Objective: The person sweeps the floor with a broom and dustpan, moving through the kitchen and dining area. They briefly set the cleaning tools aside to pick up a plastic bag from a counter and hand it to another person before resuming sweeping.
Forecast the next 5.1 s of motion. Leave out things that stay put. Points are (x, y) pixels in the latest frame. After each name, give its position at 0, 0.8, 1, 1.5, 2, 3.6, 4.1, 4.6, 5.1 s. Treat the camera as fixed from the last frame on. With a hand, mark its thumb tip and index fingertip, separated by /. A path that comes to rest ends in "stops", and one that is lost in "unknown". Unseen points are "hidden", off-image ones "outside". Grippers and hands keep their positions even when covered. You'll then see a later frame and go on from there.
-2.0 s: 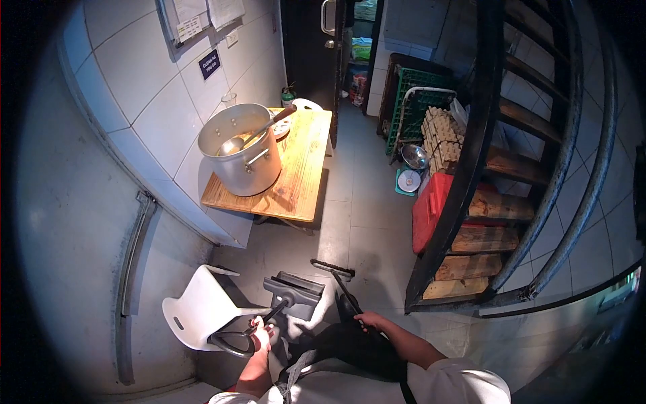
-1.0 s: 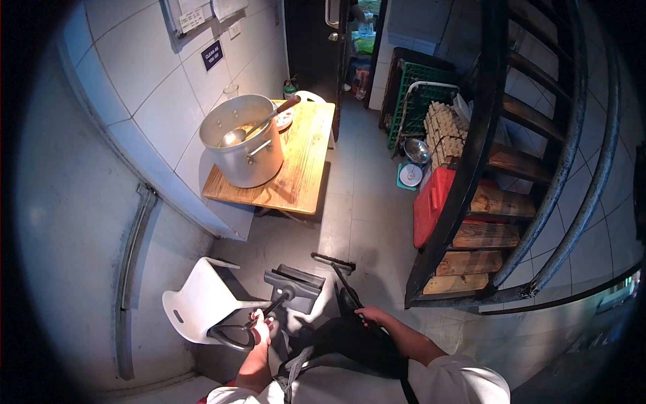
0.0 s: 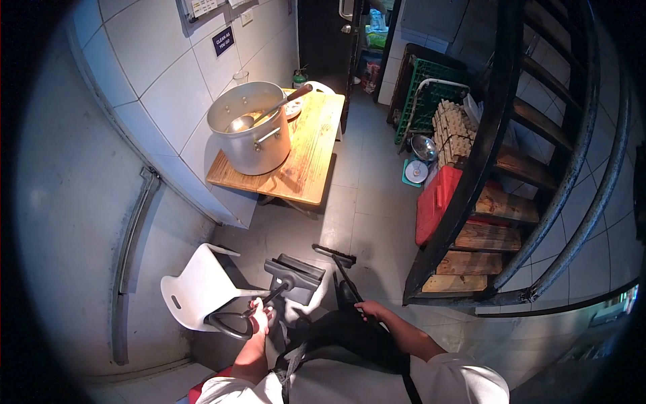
black broom: (343, 273) (344, 274) (344, 274) (344, 274) (342, 276) (264, 284) (220, 303) (222, 345) (211, 258)
long-handled dustpan: (287, 284) (286, 284) (286, 285) (286, 285) (282, 283) (284, 334) (279, 371) (275, 366) (271, 337)
white plastic chair: (200, 289) (200, 289) (200, 289) (200, 289) (200, 289) (200, 289) (205, 304) (222, 354) (223, 350)
left hand: (260, 300)/(259, 301) (259, 301)/(259, 301) (259, 301)/(259, 301) (258, 301)/(260, 301) (259, 300)/(259, 299) (292, 353)/(288, 349) (271, 382)/(276, 380) (287, 378)/(289, 378) (284, 365)/(287, 368)
right hand: (355, 306)/(355, 308) (355, 305)/(356, 309) (355, 304)/(356, 309) (355, 305)/(355, 309) (357, 309)/(361, 312) (317, 297)/(314, 293) (265, 310)/(253, 290) (266, 347)/(258, 341) (241, 250)/(242, 246)

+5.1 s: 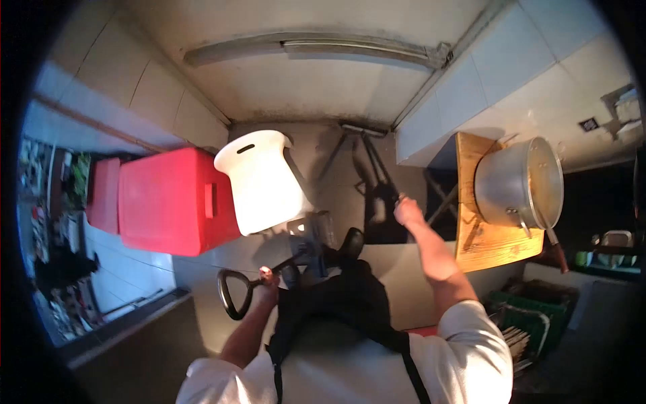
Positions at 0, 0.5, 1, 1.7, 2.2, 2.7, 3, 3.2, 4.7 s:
black broom: (378, 164) (406, 191) (358, 283) (390, 260) (384, 275) (391, 261) (373, 315) (372, 343) (191, 394)
long-handled dustpan: (304, 251) (318, 243) (308, 268) (310, 266) (314, 268) (343, 261) (341, 281) (339, 298) outside
left hand: (275, 273)/(272, 276) (282, 270)/(280, 270) (266, 270)/(267, 271) (267, 278)/(268, 279) (276, 281)/(275, 282) (305, 282)/(300, 277) (303, 275)/(305, 277) (332, 282)/(330, 283) outside
right hand: (399, 205)/(402, 201) (411, 215)/(410, 212) (371, 311)/(370, 309) (385, 298)/(386, 298) (395, 316)/(397, 305) (386, 306)/(393, 295) (372, 350)/(374, 337) (339, 369)/(337, 364) (186, 388)/(183, 386)

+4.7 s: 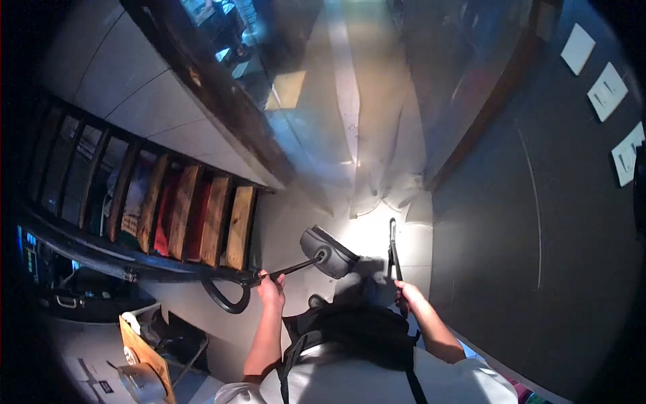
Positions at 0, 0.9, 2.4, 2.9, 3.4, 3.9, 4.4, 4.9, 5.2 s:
black broom: (396, 263) (374, 193) (404, 8) outside outside outside outside outside outside
long-handled dustpan: (321, 257) (315, 216) (336, 49) (334, 6) outside outside outside outside outside
left hand: (264, 269)/(266, 270) (286, 197)/(283, 198) (312, 37)/(311, 39) outside/(318, 1) outside outside outside outside outside
right hand: (396, 281)/(399, 288) (386, 182)/(385, 177) (418, 5)/(415, 8) outside outside/(379, 2) outside outside outside outside

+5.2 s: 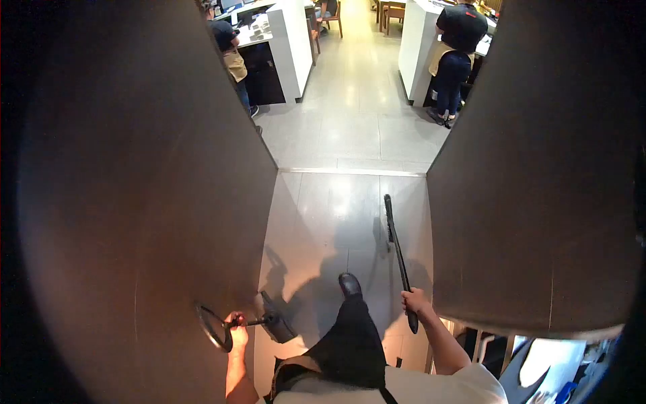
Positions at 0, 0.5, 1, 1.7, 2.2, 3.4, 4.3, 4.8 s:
black broom: (399, 252) (397, 188) (365, 187) (320, 287) (327, 189) (271, 235) (247, 273) (269, 362)
long-handled dustpan: (270, 319) (292, 275) (289, 263) (274, 290) (264, 296) (237, 313) (248, 368) outside
left hand: (243, 318)/(243, 320) (249, 302)/(245, 302) (249, 289)/(251, 293) (248, 308)/(245, 306) (237, 337)/(239, 338) (241, 333)/(243, 331) (270, 396)/(275, 392) outside
right hand: (403, 295)/(405, 299) (406, 221)/(410, 221) (364, 220)/(372, 214) (363, 309)/(360, 305) (351, 217)/(355, 217) (292, 244)/(292, 243) (269, 257)/(271, 256) (287, 356)/(288, 349)

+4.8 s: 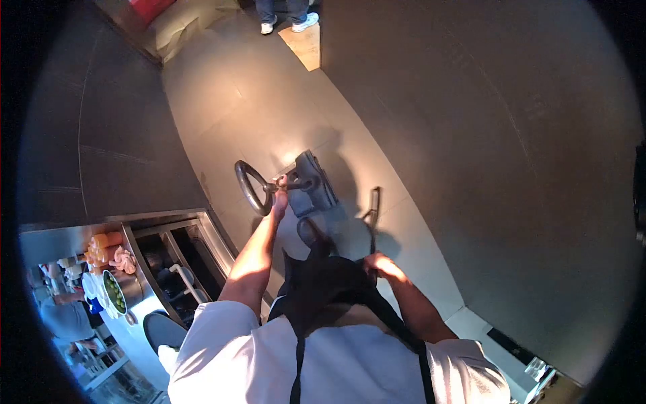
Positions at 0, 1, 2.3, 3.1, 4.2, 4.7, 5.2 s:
black broom: (372, 234) (297, 54) (309, 99) (333, 110) (274, 69) stops
long-handled dustpan: (310, 184) (266, 133) (262, 146) (250, 185) (242, 152) stops
left hand: (284, 179)/(284, 183) (235, 169)/(230, 170) (227, 181)/(232, 186) (225, 229)/(231, 232) (217, 193)/(231, 197) stops
right hand: (365, 265)/(369, 268) (324, 73)/(321, 64) (341, 116)/(338, 108) (352, 129)/(353, 129) (293, 77)/(295, 77) stops

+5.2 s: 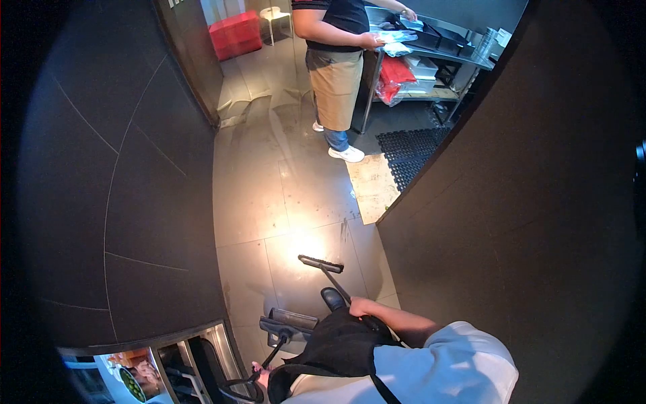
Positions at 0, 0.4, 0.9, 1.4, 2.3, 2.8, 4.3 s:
black broom: (334, 283) (333, 282) (334, 281) (334, 279) (394, 142) (374, 213) (353, 333)
long-handled dustpan: (284, 335) (284, 335) (283, 335) (284, 333) (286, 335) (281, 350) (284, 369)
left hand: (253, 363)/(265, 366) (251, 362)/(263, 364) (252, 361)/(262, 364) (253, 359)/(261, 361) (256, 359)/(264, 365) (252, 379)/(258, 381) (253, 395)/(256, 389)
right hand: (354, 311)/(354, 305) (354, 311)/(354, 302) (354, 311)/(355, 304) (354, 309)/(355, 305) (390, 173)/(388, 166) (367, 245)/(368, 243) (368, 352)/(371, 353)

